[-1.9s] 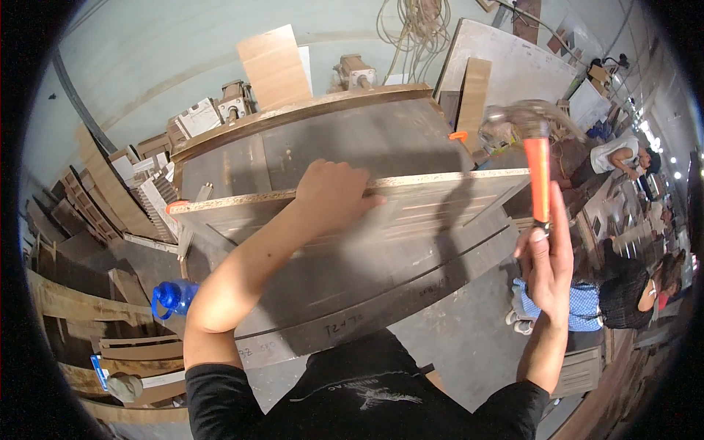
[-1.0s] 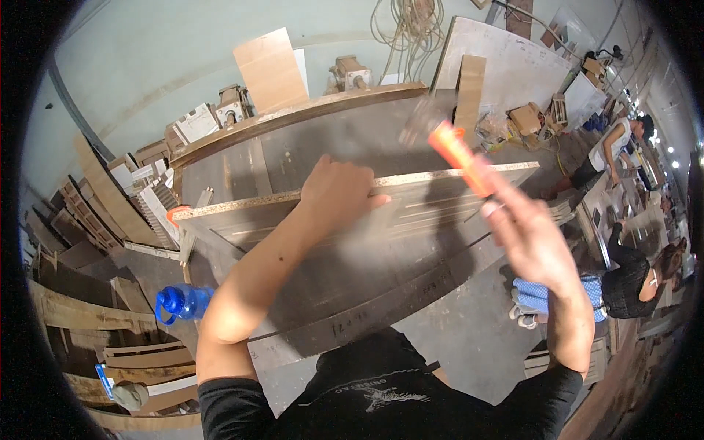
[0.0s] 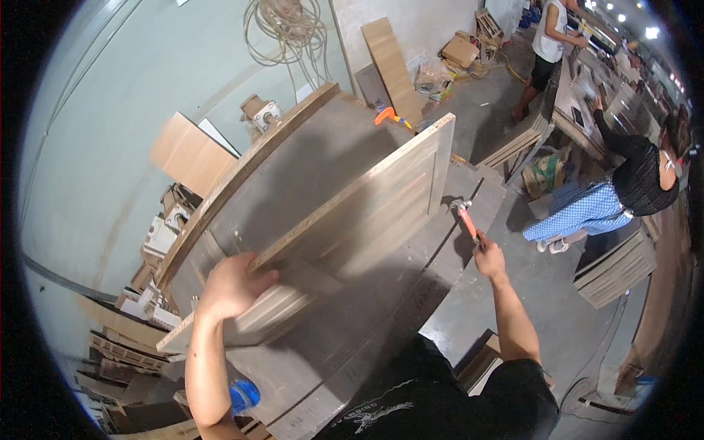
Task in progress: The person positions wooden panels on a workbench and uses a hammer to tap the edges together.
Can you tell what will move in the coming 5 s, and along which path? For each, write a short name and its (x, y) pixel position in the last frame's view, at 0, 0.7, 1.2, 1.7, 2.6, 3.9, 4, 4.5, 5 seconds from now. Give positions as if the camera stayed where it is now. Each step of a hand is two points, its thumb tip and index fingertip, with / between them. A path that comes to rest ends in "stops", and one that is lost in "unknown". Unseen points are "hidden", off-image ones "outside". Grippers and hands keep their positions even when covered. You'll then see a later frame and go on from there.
claw hammer with orange handle: (469, 223) (431, 178) stops
slotted wooden door panel: (324, 247) (358, 302) (361, 329) (364, 325) (373, 320) (517, 412) (514, 413) (522, 400) (522, 400)
left hand: (270, 277)/(261, 266) (320, 354)/(317, 333) (363, 398)/(368, 379) (374, 391)/(376, 374) (302, 268)/(291, 268) (532, 379)/(525, 375) (531, 377)/(524, 371) (521, 368)/(517, 362) (455, 365)/(448, 362)
right hand: (476, 245)/(479, 228) (500, 215)/(489, 206) (511, 291)/(505, 280) (493, 319)/(494, 315) (442, 353)/(438, 358) (485, 437)/(478, 439) (487, 434)/(475, 437) (471, 420)/(469, 420) (453, 395)/(451, 394)

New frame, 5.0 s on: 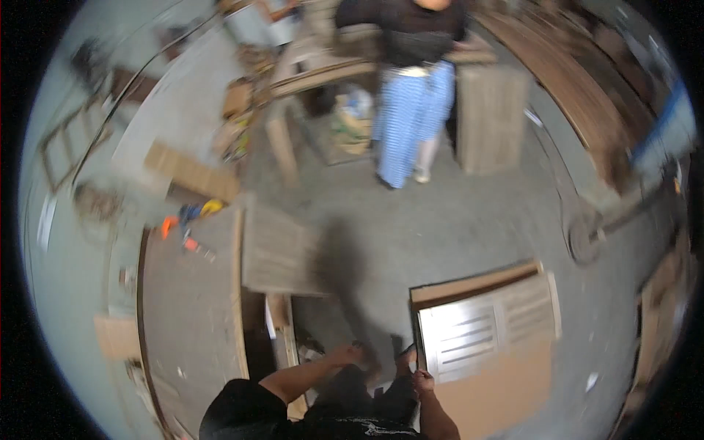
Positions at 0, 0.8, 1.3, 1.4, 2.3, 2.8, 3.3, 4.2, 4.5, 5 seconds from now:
slotted wooden door panel: (282, 253) (282, 253) (282, 253) (282, 253) (266, 246) (234, 228) (200, 324) (207, 344) (207, 346) (200, 352)
left hand: (362, 356)/(359, 356) (243, 284)/(232, 276) (246, 289)/(234, 278) (246, 288)/(234, 278) (248, 248)/(251, 246) (187, 383)/(180, 370) (213, 405)/(218, 402) (224, 395)/(216, 399) (223, 396)/(216, 402) (195, 404)/(206, 409)
right hand: (420, 369)/(418, 369) (319, 277)/(321, 278) (280, 266)/(280, 256) (277, 266)/(277, 254) (324, 322)/(325, 323) (283, 265)/(281, 266) (203, 303)/(205, 290) (202, 322)/(193, 312) (204, 324)/(195, 313) (201, 321)/(206, 314)

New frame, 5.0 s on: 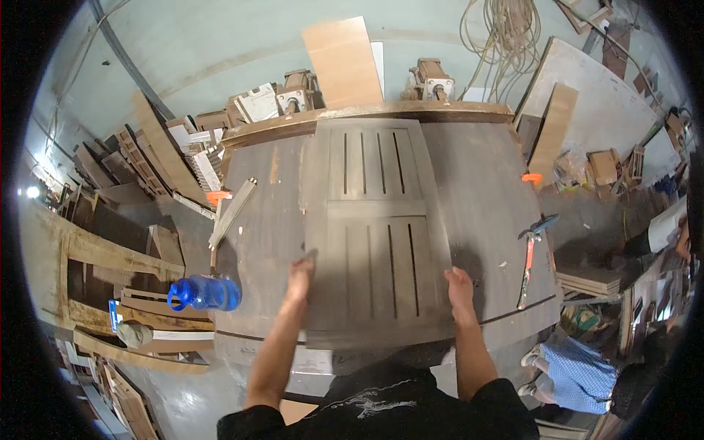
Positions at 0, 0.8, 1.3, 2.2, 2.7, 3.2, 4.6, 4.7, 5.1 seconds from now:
claw hammer with orange handle: (528, 262) (531, 248) (415, 186) (389, 177) (392, 174) (397, 176) (509, 287) stops
slotted wooden door panel: (376, 211) (342, 199) (351, 198) (344, 197) (343, 196) (345, 197) (397, 228) (393, 226) (384, 208)
left hand: (314, 256)/(307, 256) (289, 202)/(272, 184) (336, 189)/(317, 177) (337, 191)/(318, 179) (333, 190)/(314, 175) (335, 189)/(314, 168) (319, 305)/(309, 305) (326, 315)/(312, 307) (344, 302)/(321, 282)
right hand: (445, 273)/(450, 268) (520, 258)/(518, 259) (464, 222)/(460, 163) (440, 213)/(424, 158) (438, 222)/(420, 169) (449, 201)/(440, 142) (444, 297)/(459, 281) (446, 290)/(460, 273) (440, 260)/(454, 241)

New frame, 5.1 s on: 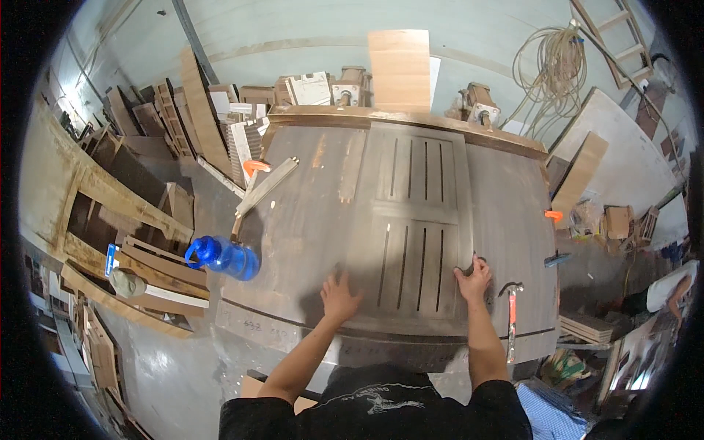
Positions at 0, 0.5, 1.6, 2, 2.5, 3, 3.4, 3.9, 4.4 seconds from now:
left hand: (361, 294)/(343, 270) (357, 298)/(350, 277) (367, 194)/(353, 178) stops
right hand: (458, 272)/(474, 257) (454, 280)/(462, 269) (453, 216)/(463, 208) stops

